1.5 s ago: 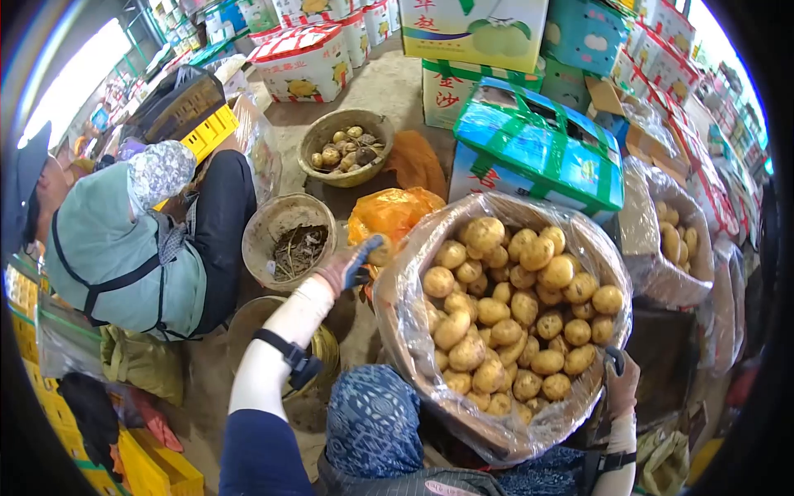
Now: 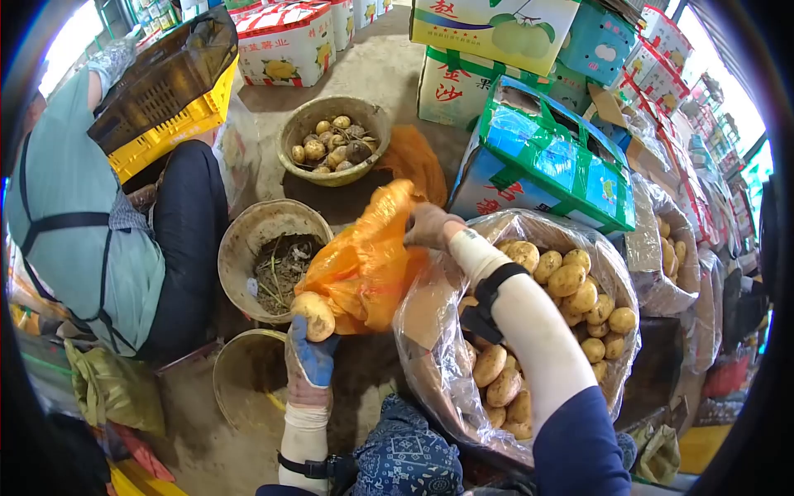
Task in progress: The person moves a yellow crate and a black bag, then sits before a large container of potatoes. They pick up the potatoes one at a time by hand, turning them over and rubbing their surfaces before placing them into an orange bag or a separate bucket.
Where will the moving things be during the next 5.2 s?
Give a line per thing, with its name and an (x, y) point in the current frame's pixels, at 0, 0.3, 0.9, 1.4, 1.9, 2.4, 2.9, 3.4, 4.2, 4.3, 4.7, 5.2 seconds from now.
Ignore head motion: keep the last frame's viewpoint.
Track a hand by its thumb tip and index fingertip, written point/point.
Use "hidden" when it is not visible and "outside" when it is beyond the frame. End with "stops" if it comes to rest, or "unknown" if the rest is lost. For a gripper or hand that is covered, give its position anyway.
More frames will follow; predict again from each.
orange plastic bag: (362, 267) (369, 269) (383, 254) (377, 253) (390, 235) (410, 255) (395, 236) (397, 281) stops
round yellow potato: (313, 316) (288, 328) (376, 225) (359, 232) (341, 245) (401, 242) hidden hidden hidden hidden hidden hidden
small yellow potato: hidden hidden hidden hidden hidden hidden hidden hidden (544, 356) (563, 359) (303, 389) hidden
blemished yellow potato: (489, 365) (489, 365) (489, 365) (489, 365) (489, 365) (489, 365) (489, 365) (489, 365) (489, 365) (489, 365) (489, 365) (504, 354)
left hand: (295, 318)/(311, 298) (297, 341)/(271, 306) (362, 214)/(379, 215) (351, 225)/(357, 219) (349, 249)/(332, 233) (404, 238)/(403, 231) (334, 260)/(333, 205) (341, 306)/(341, 258) (538, 375)/(549, 346) (557, 375)/(569, 340) (316, 405)/(304, 382) (499, 409)/(535, 376)
right hand: (406, 242)/(410, 233) (421, 197)/(421, 190) (414, 223)/(392, 202) (405, 250)/(412, 243) (458, 165)/(456, 158) (451, 192)/(449, 180) (507, 208)/(504, 183) (631, 407)/(635, 390) (604, 427)/(607, 414) (604, 431)/(605, 421) (601, 436)/(602, 423) (618, 421)/(626, 410)

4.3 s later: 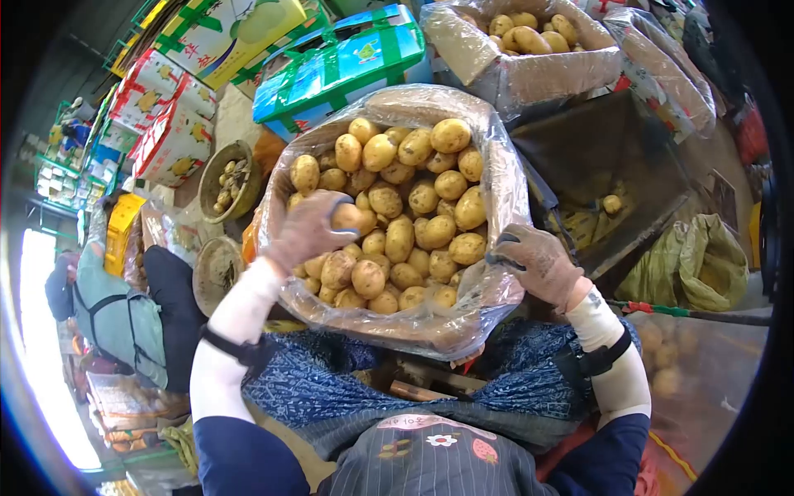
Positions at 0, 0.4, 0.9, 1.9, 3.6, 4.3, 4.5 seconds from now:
orange plastic bag: (251, 236) (251, 236) (251, 236) (251, 236) (251, 236) (218, 239) (206, 244)
small yellow potato: (351, 219) (229, 334) hidden hidden hidden hidden hidden
blemished yellow potato: (317, 259) (317, 259) (325, 244) (213, 313) (258, 234) (216, 235) (177, 274)
left hand: (355, 236)/(345, 200) (238, 342)/(232, 332) (337, 291)/(346, 248) (202, 312)/(210, 300) (234, 230)/(248, 226) (191, 246)/(201, 231) (161, 282)/(162, 264)
right hand: (511, 268)/(493, 256) (530, 275)/(522, 258) (490, 248)/(482, 228) (482, 260)/(474, 239) (483, 227)/(475, 203) (243, 193)/(240, 181) (248, 203)/(247, 172)

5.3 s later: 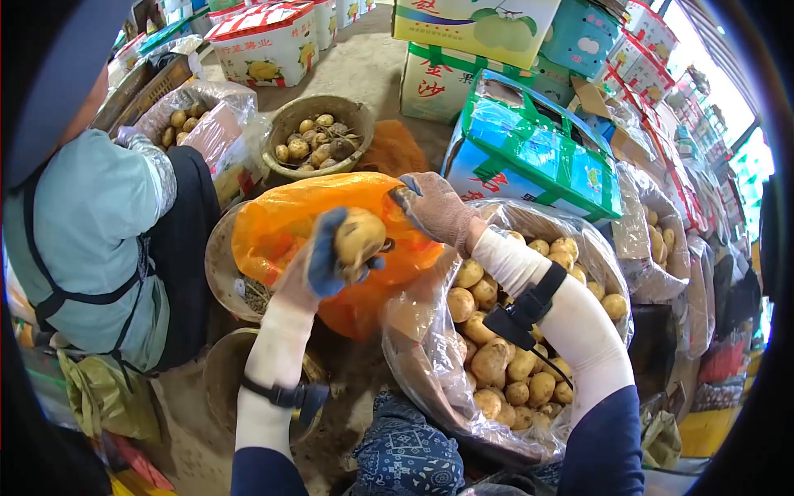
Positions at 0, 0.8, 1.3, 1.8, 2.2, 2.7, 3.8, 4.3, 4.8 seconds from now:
orange plastic bag: (333, 246) (357, 242) stops
long yellow potato: hidden hidden hidden hidden (569, 371) (589, 410) (578, 418) (572, 417) (589, 422)
left hand: (334, 215)/(370, 227) (422, 288)/(414, 267) (519, 319)/(512, 299) (485, 301)/(487, 278) (558, 389)/(579, 354) (566, 428)/(603, 406) (560, 443)/(585, 398) (561, 446)/(577, 398) (588, 437)/(592, 401)
right hand: (393, 190)/(401, 195) (632, 321)/(631, 301) (616, 401)/(620, 382) (605, 416)/(615, 395) (598, 409)/(606, 388) (576, 413)/(572, 397) (588, 439)/(584, 394) (585, 432)/(572, 398) (607, 422)/(584, 403)

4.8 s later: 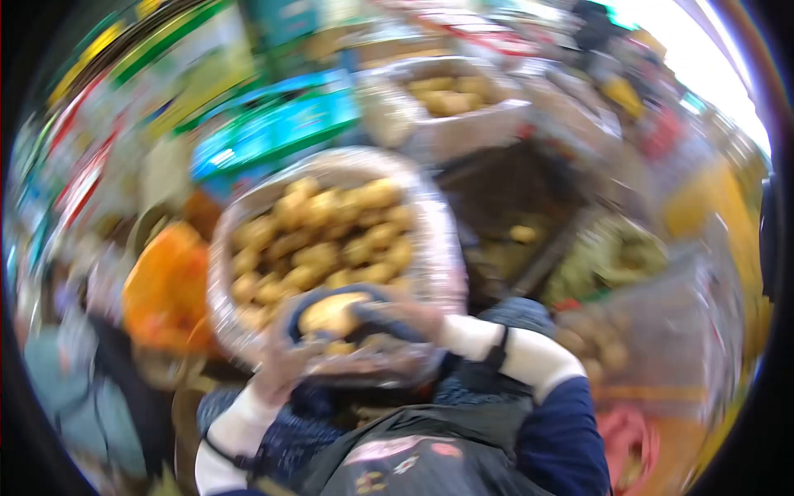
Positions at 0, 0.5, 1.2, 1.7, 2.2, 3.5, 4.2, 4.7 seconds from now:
long yellow potato: (335, 315) (683, 446) hidden hidden hidden hidden hidden hidden
large oval potato: hidden hidden hidden hidden hidden (337, 278) (385, 301) (387, 308)
left hand: (328, 331)/(320, 295) (359, 273)/(361, 261) (355, 309)/(345, 297) (540, 136)/(531, 111) (412, 186)/(415, 171) (309, 284)/(322, 265) (387, 335)/(365, 275) (395, 341)/(371, 283)
right hand: (358, 305)/(340, 299) (675, 469)/(697, 440) (707, 412)/(725, 382) (539, 261)/(540, 230) (503, 282)/(501, 253) (402, 303)/(391, 292) (410, 326)/(397, 277) (406, 329)/(393, 286)

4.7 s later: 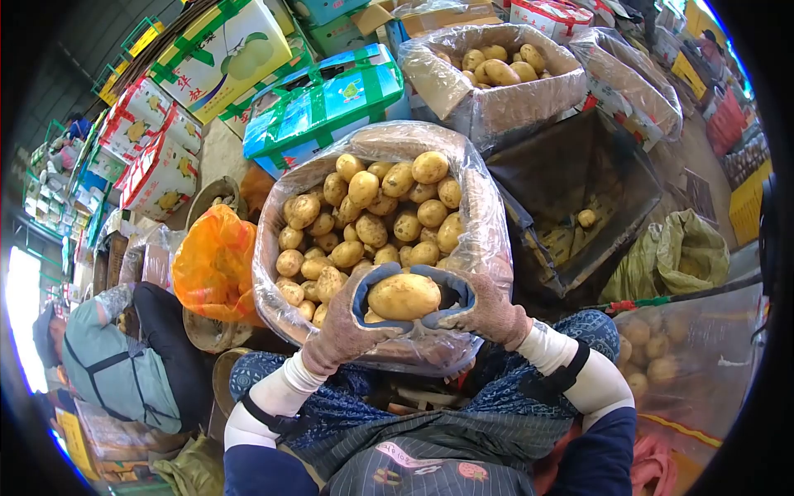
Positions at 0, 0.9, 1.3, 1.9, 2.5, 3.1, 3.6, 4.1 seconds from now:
large oval potato: (403, 298) (565, 251) (560, 252) (550, 253) stops
smooth plump yellow potato: (363, 188) (369, 184) (384, 275) (433, 304) (434, 321) (433, 323) (211, 346) hidden
left hand: (414, 333)/(393, 268) (376, 193)/(355, 178) (362, 287)/(389, 249) (429, 342)/(420, 271) (428, 349)/(426, 281) (434, 360)/(431, 288) (225, 356)/(211, 339) (282, 281)/(269, 272)
right hand: (427, 321)/(419, 272) (565, 251)/(572, 244) (502, 253)/(498, 235) (436, 320)/(445, 275) (457, 281)/(429, 304) (450, 280)/(426, 316) (436, 357)/(414, 332) (429, 332)/(410, 308)

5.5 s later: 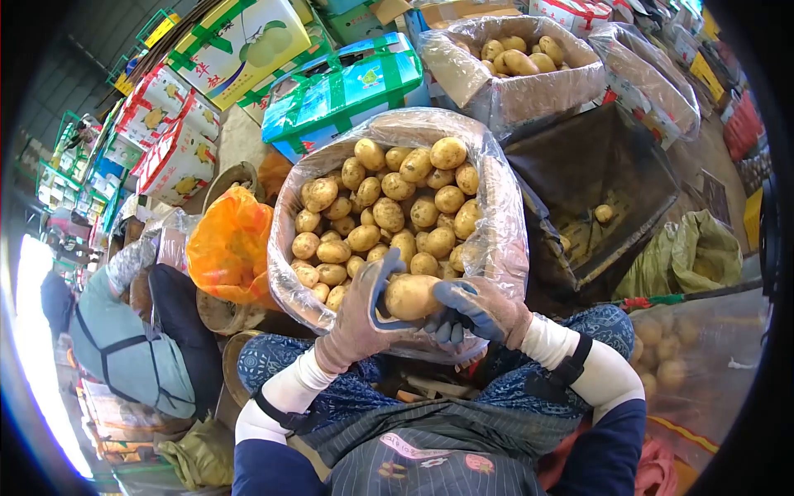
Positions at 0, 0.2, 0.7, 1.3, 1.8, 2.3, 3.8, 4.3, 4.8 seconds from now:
oval tan potato: (413, 296) (416, 297) (505, 205) (558, 204) (497, 255) (482, 266) hidden hidden hidden
speckled yellow potato: (424, 265) (424, 265) (424, 265) (421, 266) (411, 275) (414, 273) hidden hidden (326, 309)
left hand: (420, 322)/(397, 260) (421, 331)/(401, 267) (359, 257)/(350, 229) (424, 283)/(421, 247) (410, 302)/(405, 248) (417, 301)/(413, 248) (361, 252)/(360, 223) (229, 246)/(234, 239) (329, 326)/(322, 324)
right hand: (437, 291)/(426, 315) (434, 320)/(420, 268) (514, 228)/(515, 188) (559, 222)/(564, 193) (511, 286)/(497, 222) (495, 297)/(482, 238) (492, 270)/(467, 254) (545, 281)/(539, 272) (520, 203)/(519, 184)

